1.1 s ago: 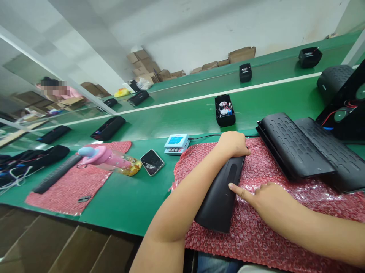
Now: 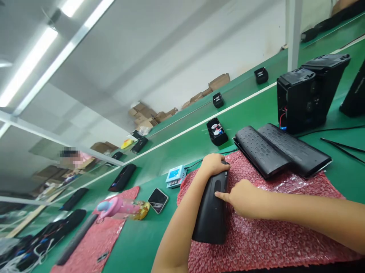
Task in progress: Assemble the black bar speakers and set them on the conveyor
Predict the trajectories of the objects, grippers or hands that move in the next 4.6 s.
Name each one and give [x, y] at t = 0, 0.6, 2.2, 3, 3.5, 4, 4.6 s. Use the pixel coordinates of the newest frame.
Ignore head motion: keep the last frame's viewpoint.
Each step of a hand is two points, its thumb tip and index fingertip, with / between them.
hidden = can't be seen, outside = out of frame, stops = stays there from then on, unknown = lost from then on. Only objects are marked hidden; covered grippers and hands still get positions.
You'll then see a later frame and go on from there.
black bar speaker: [212, 206] [211, 206] [169, 163] [194, 133] [197, 136] stops
black speaker housing with drivers: [217, 131] [217, 131] [233, 120] [250, 144] [229, 198] [220, 201] [224, 206]
left hand: [230, 166]/[224, 165] [229, 166]/[224, 165] [179, 167]/[163, 159] [208, 134]/[203, 128] [210, 184]/[205, 170] [197, 198]/[202, 176] [198, 195]/[202, 181]
right hand: [235, 204]/[217, 194] [233, 198]/[216, 188] [218, 110]/[222, 110] [241, 148]/[244, 149] [214, 233]/[221, 229] [220, 234]/[217, 211] [210, 256]/[212, 215]

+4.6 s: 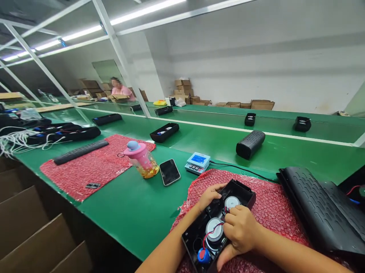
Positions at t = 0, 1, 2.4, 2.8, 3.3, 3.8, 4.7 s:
black speaker housing with drivers: [219, 224] [220, 227] [210, 237] [201, 252] outside [194, 272] [205, 265]
black patterned speaker cover: [314, 209] [314, 209] [279, 207] [232, 229] [219, 239] [218, 236] [223, 227]
left hand: [220, 199]/[231, 187] [222, 199]/[231, 184] [209, 270]/[193, 240] outside/[178, 243] outside/[183, 239] outside/[183, 238] outside/[186, 235]
right hand: outside/[230, 234] [220, 260]/[232, 239] [292, 204]/[263, 197] [252, 222]/[213, 197] [239, 221]/[205, 216] [237, 224]/[204, 214] [236, 227]/[204, 213]

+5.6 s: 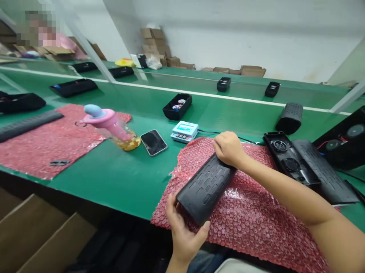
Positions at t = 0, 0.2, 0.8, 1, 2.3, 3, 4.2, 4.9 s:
black speaker housing with drivers: [177, 106] [177, 106] [177, 106] [177, 106] [177, 106] [177, 106] [211, 118] [225, 123]
right hand: [211, 142]/[213, 147] [215, 180]/[209, 164] [225, 194]/[209, 166] [224, 194]/[209, 167] [227, 193]/[207, 170] [225, 195]/[209, 170] [208, 116]/[206, 109] [216, 117]/[219, 116]

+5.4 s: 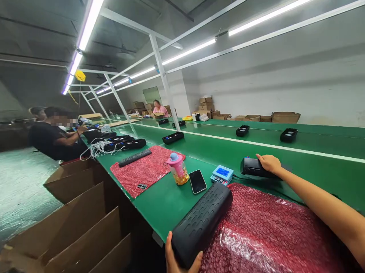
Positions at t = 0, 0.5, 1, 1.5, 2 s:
black speaker housing with drivers: [263, 168] [281, 250] outside outside outside
left hand: [193, 245]/[167, 233] outside/[217, 257] outside outside outside
right hand: [257, 162]/[260, 161] [268, 225]/[280, 236] outside outside outside

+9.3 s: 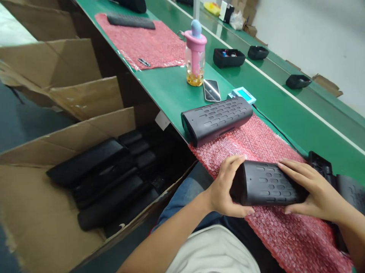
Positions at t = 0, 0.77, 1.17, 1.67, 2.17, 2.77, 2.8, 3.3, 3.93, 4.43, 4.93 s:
black speaker housing with drivers: [242, 190] [243, 188] [268, 181] [272, 185] [246, 185] [265, 181] [265, 182] [260, 182] [242, 187] [246, 188] [243, 188]
black patterned speaker cover: [271, 183] [270, 181] [297, 180] [339, 179] [284, 181] [304, 174] [304, 174] [298, 178] [270, 180] [268, 181] [264, 181]
left hand: [254, 218]/[246, 159] [254, 219]/[246, 160] [249, 202]/[239, 155] [253, 207]/[247, 163] [252, 203]/[247, 161] [268, 193]/[248, 191] [267, 190]/[248, 192] [247, 181]/[254, 160] [252, 217]/[242, 154] [251, 211]/[245, 157] [247, 211]/[244, 158]

